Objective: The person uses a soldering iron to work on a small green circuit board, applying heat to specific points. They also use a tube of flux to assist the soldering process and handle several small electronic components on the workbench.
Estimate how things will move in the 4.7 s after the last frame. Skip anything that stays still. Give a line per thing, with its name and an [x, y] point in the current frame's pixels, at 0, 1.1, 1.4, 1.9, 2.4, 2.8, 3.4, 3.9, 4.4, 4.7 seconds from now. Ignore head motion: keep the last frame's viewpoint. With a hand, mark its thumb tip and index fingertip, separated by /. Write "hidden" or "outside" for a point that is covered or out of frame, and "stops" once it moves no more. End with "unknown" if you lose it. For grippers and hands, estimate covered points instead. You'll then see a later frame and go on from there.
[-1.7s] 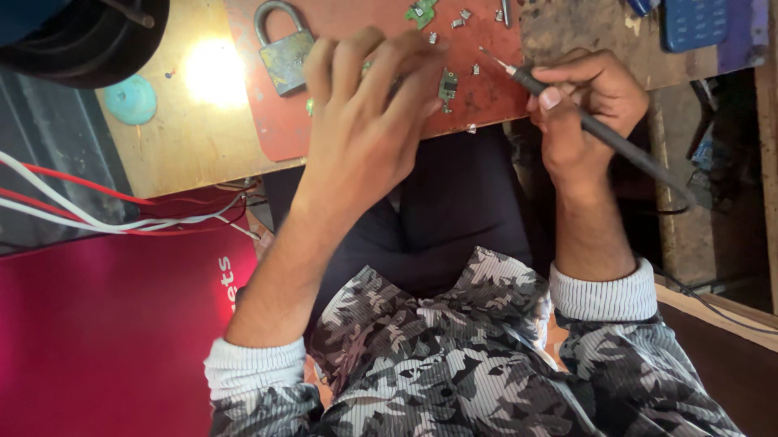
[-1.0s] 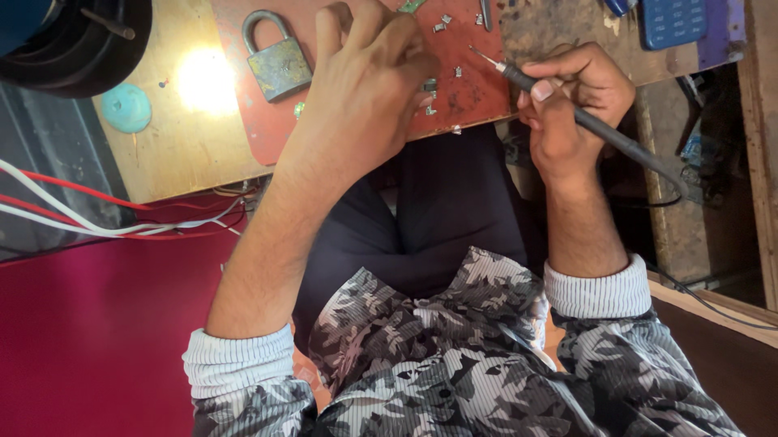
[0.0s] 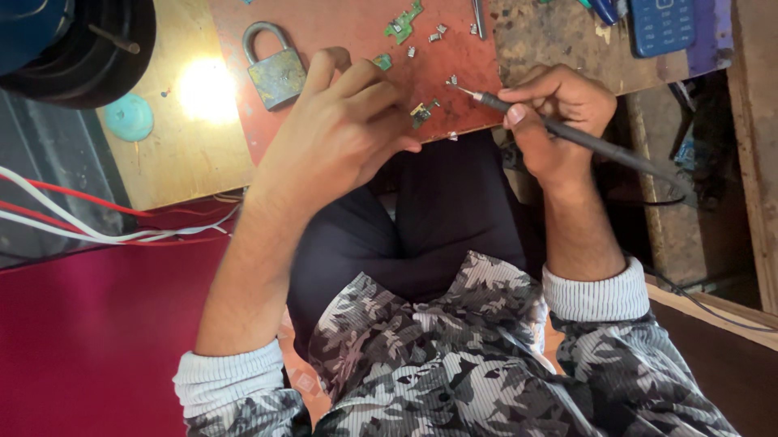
black soldering iron: [569, 134] [700, 112] [697, 113] [690, 116] [571, 161] [549, 167] [546, 170] stops
left hand: [414, 147]/[399, 126] [409, 128]/[399, 116] stops
right hand: [521, 102]/[515, 99] [662, 57]/[639, 68] [660, 57]/[637, 67] [650, 60]/[632, 68] [520, 127]/[518, 118] [488, 137]/[489, 126] [483, 141]/[484, 130] stops

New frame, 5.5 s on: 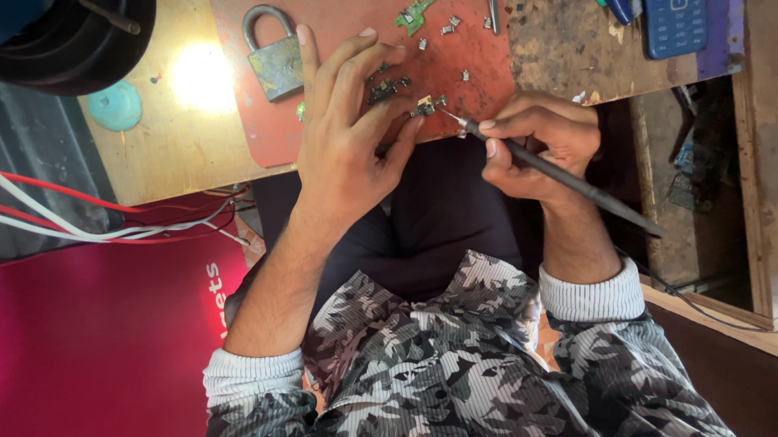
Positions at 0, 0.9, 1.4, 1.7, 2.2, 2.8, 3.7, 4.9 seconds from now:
black soldering iron: [548, 169] [552, 166] [551, 170] [551, 172] [553, 173] [549, 174] [714, 113] [600, 39]
right hand: [488, 135]/[492, 125] [498, 134]/[499, 124] [495, 138]/[500, 128] [494, 136]/[500, 128] [496, 139]/[500, 129] [495, 141]/[500, 130] [687, 53]/[677, 58] [573, 10]/outside

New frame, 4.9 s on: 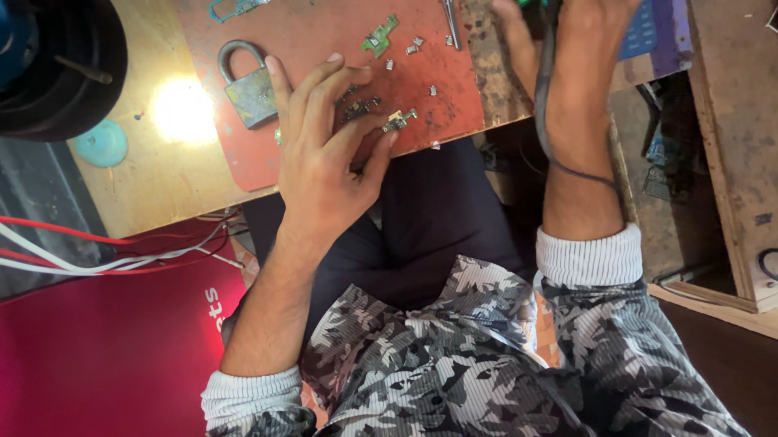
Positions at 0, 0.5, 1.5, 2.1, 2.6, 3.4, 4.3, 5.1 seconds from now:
black soldering iron: [548, 49] [608, 95] [559, 123] [552, 128] [537, 138] [544, 143] [542, 144] [536, 93]
purple flux syringe with green plunger: hidden [523, 83] [499, 104] [495, 106] [485, 113] [480, 117] [479, 119] [514, 13]
right hand: [522, 23]/outside [590, 62]/[601, 50] [539, 88]/[543, 81] [531, 91]/[541, 84] [515, 104]/[529, 97] [528, 100]/[529, 96] [519, 95]/[524, 90] [533, 50]/[535, 39]

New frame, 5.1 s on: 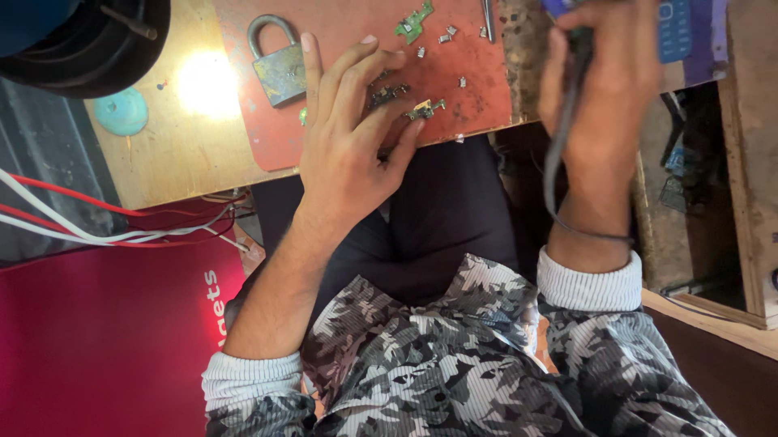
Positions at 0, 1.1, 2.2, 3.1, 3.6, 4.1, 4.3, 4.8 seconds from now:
black soldering iron: [571, 91] [559, 159] [554, 158] [556, 159] [553, 160] stops
right hand: [573, 47]/[578, 35] [487, 136]/[490, 123] [485, 138]/[488, 123] [487, 136]/[490, 121] [487, 138]/[490, 122] [478, 132]/[482, 118] [485, 135]/[488, 121] [485, 139]/[487, 125]

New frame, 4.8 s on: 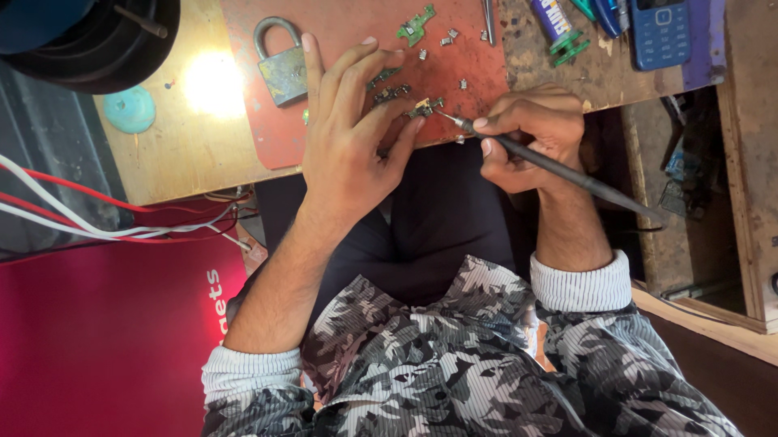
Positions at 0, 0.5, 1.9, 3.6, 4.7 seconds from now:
black soldering iron: [547, 164] [546, 164] [553, 163] [548, 166] [563, 156]
right hand: [486, 140]/[488, 126] [486, 140]/[488, 126] [493, 135]/[496, 122] [489, 142]/[496, 126] [496, 128]/[496, 119]

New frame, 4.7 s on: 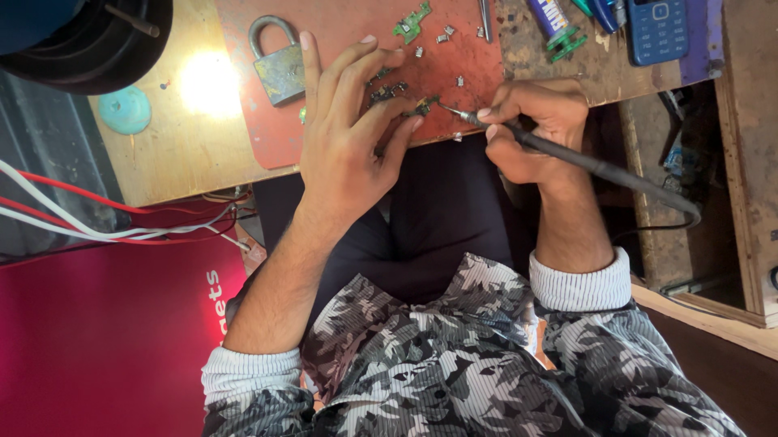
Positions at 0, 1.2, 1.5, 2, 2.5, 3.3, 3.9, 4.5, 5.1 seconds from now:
black soldering iron: [562, 153] [558, 151] [556, 154] [556, 155] [546, 158] [547, 117] [557, 109] [556, 110] [556, 131]
small bright green notched circuit board: [411, 23] [411, 23] [411, 23] [411, 23] [411, 23] [411, 23] [409, 22] [408, 54] [408, 90]
long green circuit board: [388, 92] [388, 92] [388, 92] [388, 92] [388, 92] [374, 75] hidden hidden [354, 49]
right hand: [494, 126]/[494, 116] [488, 130]/[486, 116] [485, 130]/[484, 118] [483, 133]/[485, 122] [481, 135]/[483, 122] [509, 75]/[519, 64] [526, 66]/[530, 50] [525, 69]/[527, 56] [508, 92]/[507, 83]

